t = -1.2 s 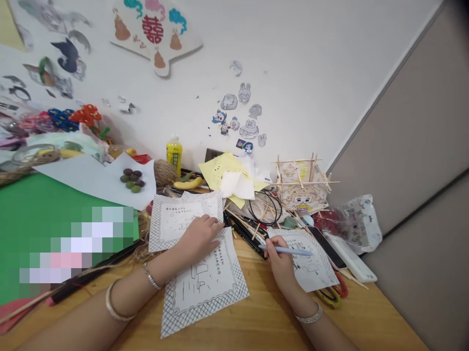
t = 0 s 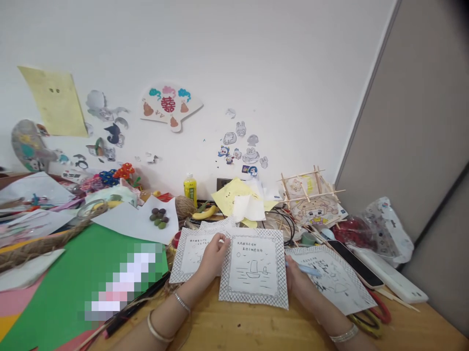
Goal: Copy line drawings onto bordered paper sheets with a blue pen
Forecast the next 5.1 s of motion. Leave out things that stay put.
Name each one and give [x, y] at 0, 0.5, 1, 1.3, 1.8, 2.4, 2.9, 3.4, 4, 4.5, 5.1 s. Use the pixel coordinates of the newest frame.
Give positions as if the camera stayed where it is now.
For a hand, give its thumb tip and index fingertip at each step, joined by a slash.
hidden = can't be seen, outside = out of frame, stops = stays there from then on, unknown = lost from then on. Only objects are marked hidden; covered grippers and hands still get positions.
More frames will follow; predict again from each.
light blue pen: [306, 269] [307, 263] [298, 273] [304, 265] [306, 262] [297, 281] [309, 280] [287, 287] [294, 286] [285, 288] [286, 290]
bordered paper sheet with sailboat drawing: [254, 267] [263, 274] [257, 305] [256, 288] [255, 263] [265, 296] [259, 274] [261, 272] [271, 282] stops
left hand: [230, 239]/[226, 244] [233, 239]/[231, 248] [248, 263]/[253, 266] [248, 255]/[247, 260] [241, 246]/[236, 248] [244, 248]/[252, 264] [248, 260]/[246, 257] [251, 269]/[247, 250] [261, 303]/[269, 279] [259, 309]/[263, 265] [258, 309]/[264, 267]
right hand: [286, 256]/[269, 255] [283, 261]/[280, 260] [278, 275]/[274, 267] [285, 256]/[278, 258] [290, 252]/[277, 251] [280, 269]/[272, 261] [289, 260]/[280, 250] [261, 283]/[265, 289] [271, 283]/[272, 285] [264, 289]/[277, 304] [265, 291]/[277, 306]

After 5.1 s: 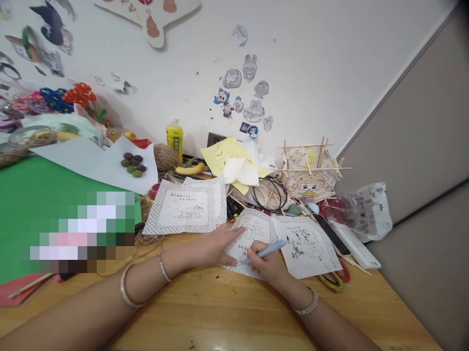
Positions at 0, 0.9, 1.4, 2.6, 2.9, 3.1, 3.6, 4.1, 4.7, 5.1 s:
left hand: [236, 265]/[248, 230] [232, 266]/[245, 227] [233, 265]/[244, 226] [233, 265]/[244, 227] [232, 265]/[244, 227] [231, 262]/[242, 225] [232, 258]/[242, 224] stops

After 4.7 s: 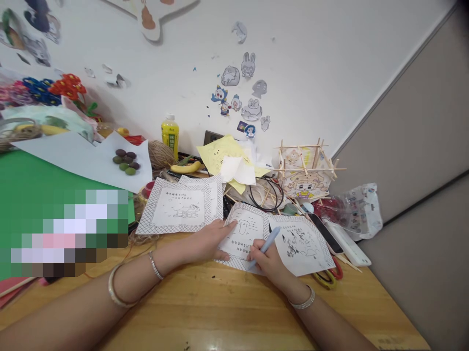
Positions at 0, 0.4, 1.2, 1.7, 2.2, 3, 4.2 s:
left hand: [227, 258]/[237, 224] [226, 257]/[235, 223] [226, 257]/[236, 222] [224, 253]/[233, 219] [225, 252]/[234, 219] [224, 251]/[233, 218] [222, 250]/[229, 216]

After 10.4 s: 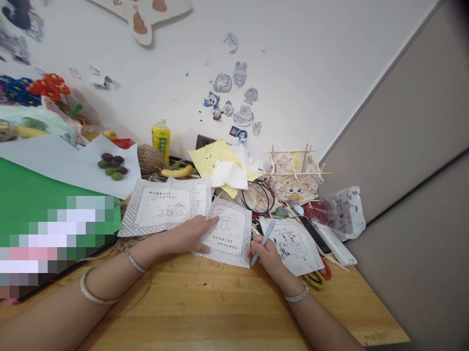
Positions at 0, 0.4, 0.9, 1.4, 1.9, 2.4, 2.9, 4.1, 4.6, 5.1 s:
light blue pen: [263, 243] [284, 235] [267, 250] [278, 237] [305, 236] [249, 234] [246, 237] stops
bordered paper sheet with sailboat drawing: [227, 232] [223, 241] [225, 261] [242, 245] [248, 268] [251, 272] [248, 269] stops
left hand: [209, 250]/[219, 218] [202, 240]/[224, 215] [211, 246]/[226, 213] [215, 239]/[222, 218] [219, 262]/[233, 246] [223, 267]/[237, 239] [223, 262]/[235, 239] stops
right hand: [250, 243]/[255, 253] [271, 221]/[266, 223] [249, 236]/[251, 232] [270, 223]/[268, 218] [281, 222]/[274, 221] [239, 229]/[233, 240] [228, 233]/[237, 244] [227, 236]/[234, 247] [228, 236]/[237, 247] [231, 238]/[239, 246]

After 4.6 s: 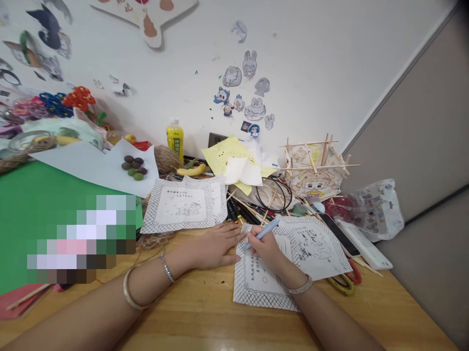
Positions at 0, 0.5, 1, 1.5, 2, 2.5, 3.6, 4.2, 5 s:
left hand: [242, 261]/[248, 235] [242, 262]/[247, 236] [241, 265]/[247, 237] [241, 265]/[247, 236] [242, 265]/[248, 236] [242, 265]/[248, 236] [241, 273]/[249, 242] [241, 273]/[250, 242] [240, 279]/[250, 241]

